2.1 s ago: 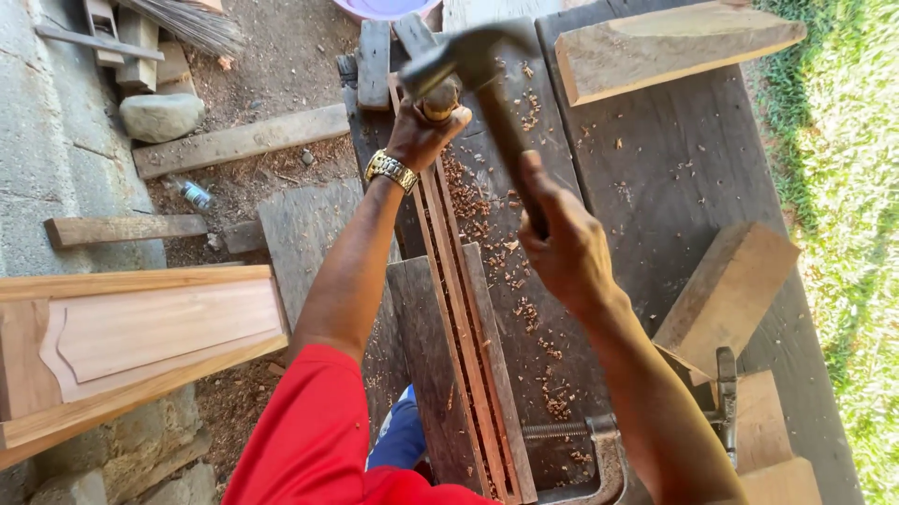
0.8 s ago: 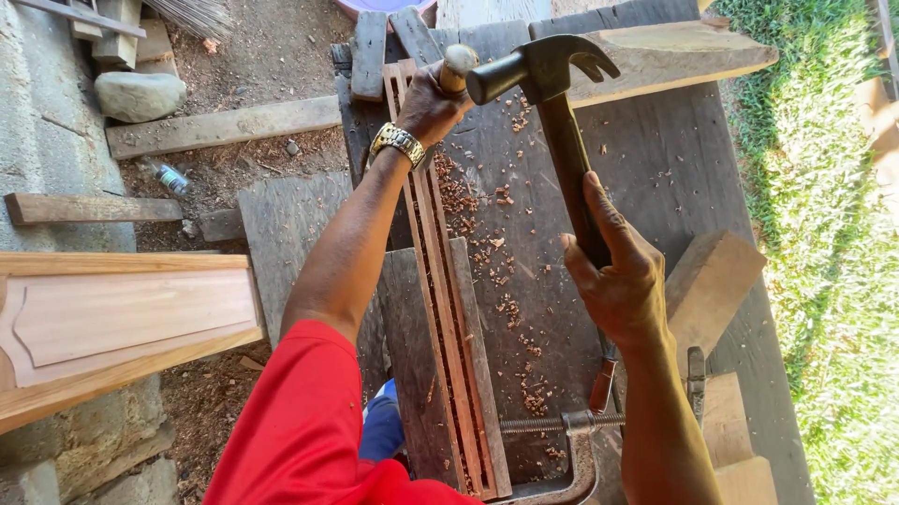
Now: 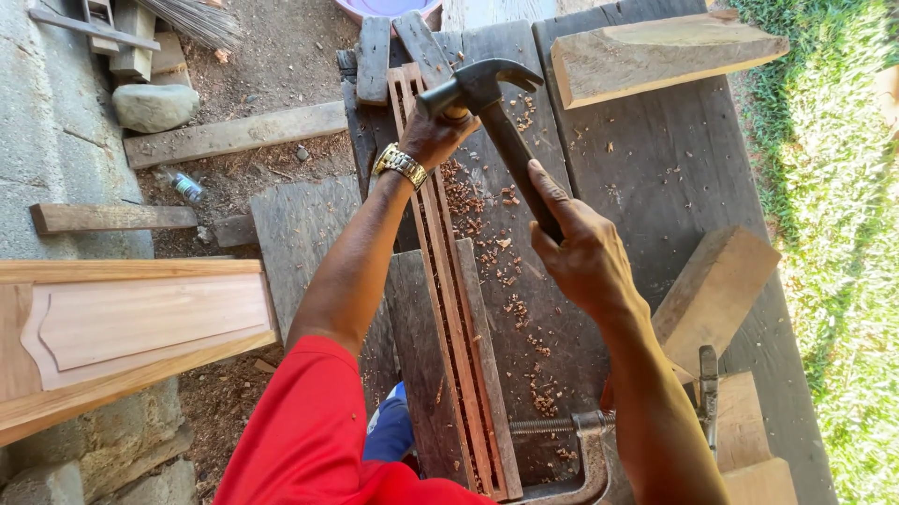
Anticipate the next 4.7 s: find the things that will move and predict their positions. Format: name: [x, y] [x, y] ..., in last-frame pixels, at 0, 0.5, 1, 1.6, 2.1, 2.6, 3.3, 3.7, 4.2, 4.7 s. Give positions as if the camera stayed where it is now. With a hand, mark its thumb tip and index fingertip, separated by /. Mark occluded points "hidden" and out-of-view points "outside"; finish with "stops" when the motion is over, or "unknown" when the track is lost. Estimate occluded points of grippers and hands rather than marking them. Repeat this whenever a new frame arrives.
black claw hammer: [506, 137] [507, 141] [502, 142] [531, 131] [548, 134] [557, 111] [518, 106] [508, 114] [493, 132] [503, 132]
wooden-handled chisel: [452, 114] [446, 123] [440, 123] [446, 73] [446, 74] [448, 90] [452, 95] [443, 103] [430, 117] [447, 132]
left hand: [479, 123]/[469, 112] [474, 123]/[465, 107] [474, 128]/[467, 114] [480, 100]/[477, 69] [464, 87]/[465, 79] [478, 102]/[467, 93] [482, 110]/[471, 103] [468, 115]/[462, 104] [461, 124]/[458, 114] [475, 132]/[468, 123]
right hand: [536, 230]/[542, 160] [540, 228]/[547, 158] [533, 231]/[539, 161] [544, 237]/[565, 166] [559, 239]/[584, 173] [559, 224]/[592, 155] [530, 213]/[549, 144] [528, 215]/[538, 148] [527, 221]/[529, 156] [532, 225]/[540, 156]

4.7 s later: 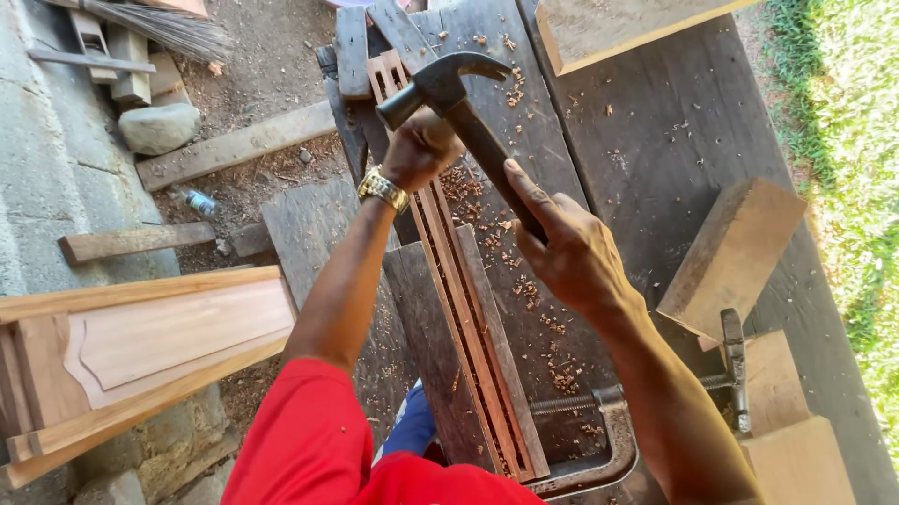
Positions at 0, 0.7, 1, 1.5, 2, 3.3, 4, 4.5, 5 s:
black claw hammer: [476, 137] [507, 127] [510, 121] [468, 132] [466, 133] [507, 127] [525, 105] [467, 119] [459, 122]
wooden-handled chisel: [434, 137] [418, 77] [422, 97] [429, 120] [423, 126] [410, 74] [433, 99] [430, 111] [425, 114]
left hand: [461, 134]/[454, 126] [447, 94]/[443, 86] [455, 109]/[448, 98] [460, 128]/[451, 120] [451, 127]/[443, 113] [434, 85]/[434, 86] [463, 108]/[452, 100] [459, 116]/[452, 103] [455, 121]/[447, 112]
right hand: [517, 227]/[515, 158] [527, 236]/[544, 167] [529, 231]/[549, 162] [504, 217]/[507, 149] [510, 216]/[503, 149] [525, 234]/[546, 167] [531, 212]/[561, 145] [501, 205]/[505, 134] [502, 210]/[494, 138]

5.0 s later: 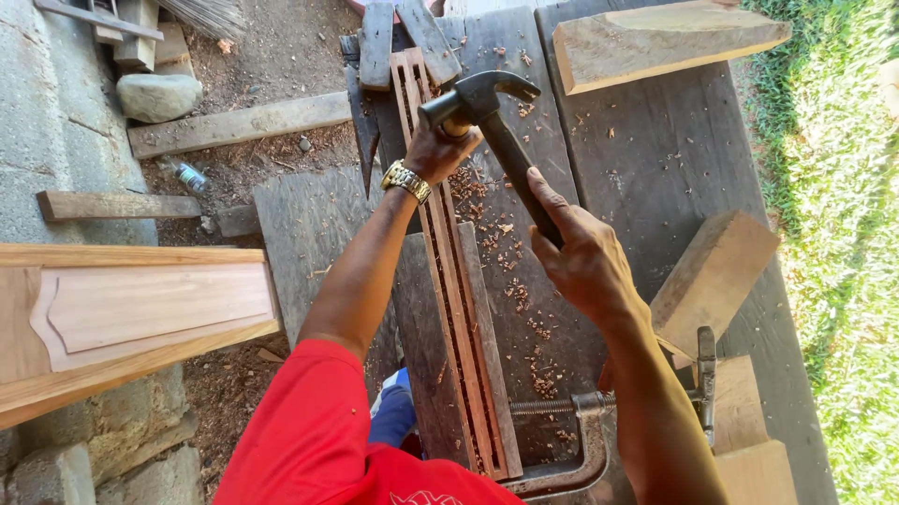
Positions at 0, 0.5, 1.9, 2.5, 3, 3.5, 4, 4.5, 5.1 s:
black claw hammer: [506, 146] [508, 149] [547, 138] [554, 118] [496, 134] [490, 140] [486, 149] [491, 142] [536, 135]
wooden-handled chisel: [452, 128] [454, 132] [441, 101] [447, 114] [441, 123] [438, 131] [434, 137] [444, 144] [437, 91]
left hand: [482, 138]/[474, 128] [483, 145]/[474, 128] [471, 114]/[462, 112] [476, 124]/[462, 121] [472, 131]/[464, 121] [468, 133]/[457, 122] [460, 142]/[453, 136] [466, 147]/[460, 129] [454, 110]/[456, 107]
right hand: [536, 235]/[540, 166] [537, 236]/[544, 172] [550, 243]/[580, 180] [555, 227]/[586, 163] [523, 221]/[531, 153] [521, 227]/[523, 163] [519, 232]/[519, 168] [518, 233]/[525, 167] [544, 236]/[569, 174]

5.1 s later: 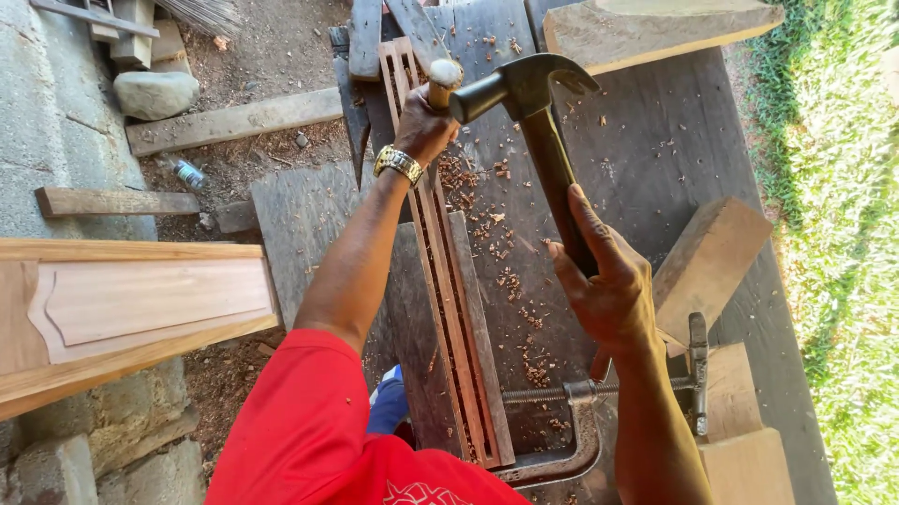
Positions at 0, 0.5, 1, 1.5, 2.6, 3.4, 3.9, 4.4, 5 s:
black claw hammer: [544, 143] [558, 134] [503, 151] [500, 165] [555, 155] [502, 165] [492, 173] [546, 170] [502, 179]
wooden-handled chisel: [440, 91] [448, 113] [450, 134] [438, 147] [419, 111] [427, 141] [413, 155] [419, 127] [426, 161]
left hand: [458, 110]/[460, 107] [480, 124]/[469, 119] [479, 142]/[471, 137] [467, 148]/[458, 135] [454, 120]/[448, 117] [457, 151]/[448, 146] [441, 156]/[433, 149] [457, 141]/[449, 131] [458, 169]/[451, 158]
right hand: [553, 248]/[579, 185] [562, 243]/[595, 180] [530, 239]/[544, 173] [531, 248]/[539, 185] [563, 255]/[591, 192] [533, 253]/[541, 187] [533, 256]/[535, 196] [560, 267]/[583, 205] [530, 264]/[541, 201]

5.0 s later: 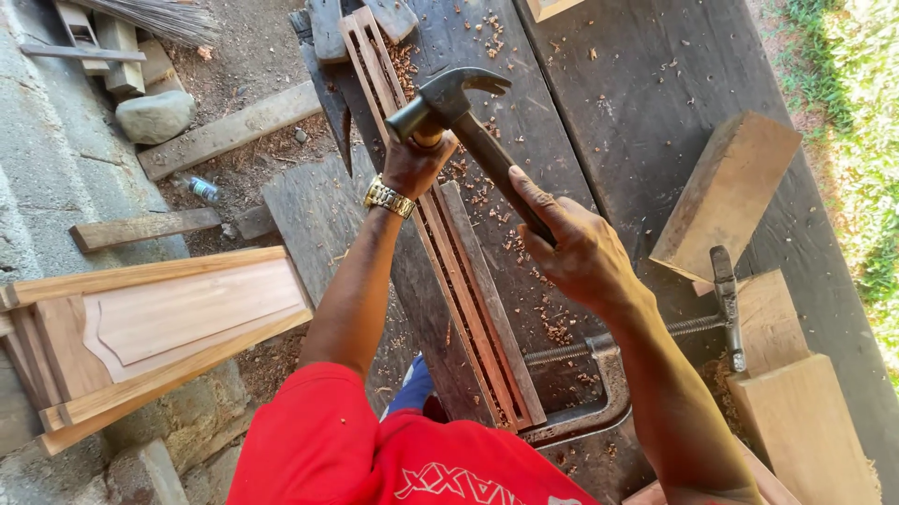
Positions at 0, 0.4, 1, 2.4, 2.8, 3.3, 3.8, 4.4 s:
black claw hammer: [482, 146] [481, 150] [502, 144] [497, 139] [491, 154] [536, 152] [522, 138] [497, 159]
wooden-handled chisel: [424, 137] [423, 142] [407, 98] [424, 137] [422, 144] [429, 112] [432, 140] [424, 147]
left hand: [457, 141]/[449, 131] [455, 144]/[449, 138] [444, 112]/[438, 96] [462, 140]/[455, 129] [455, 145]/[444, 126] [465, 134]/[441, 131] [467, 143]/[455, 137] [464, 155]/[452, 139]
right hand: [525, 231]/[523, 164] [529, 231]/[524, 171] [538, 245]/[541, 179] [533, 241]/[544, 178] [533, 245]/[535, 181] [557, 251]/[576, 186] [552, 241]/[570, 174] [546, 243]/[548, 188]

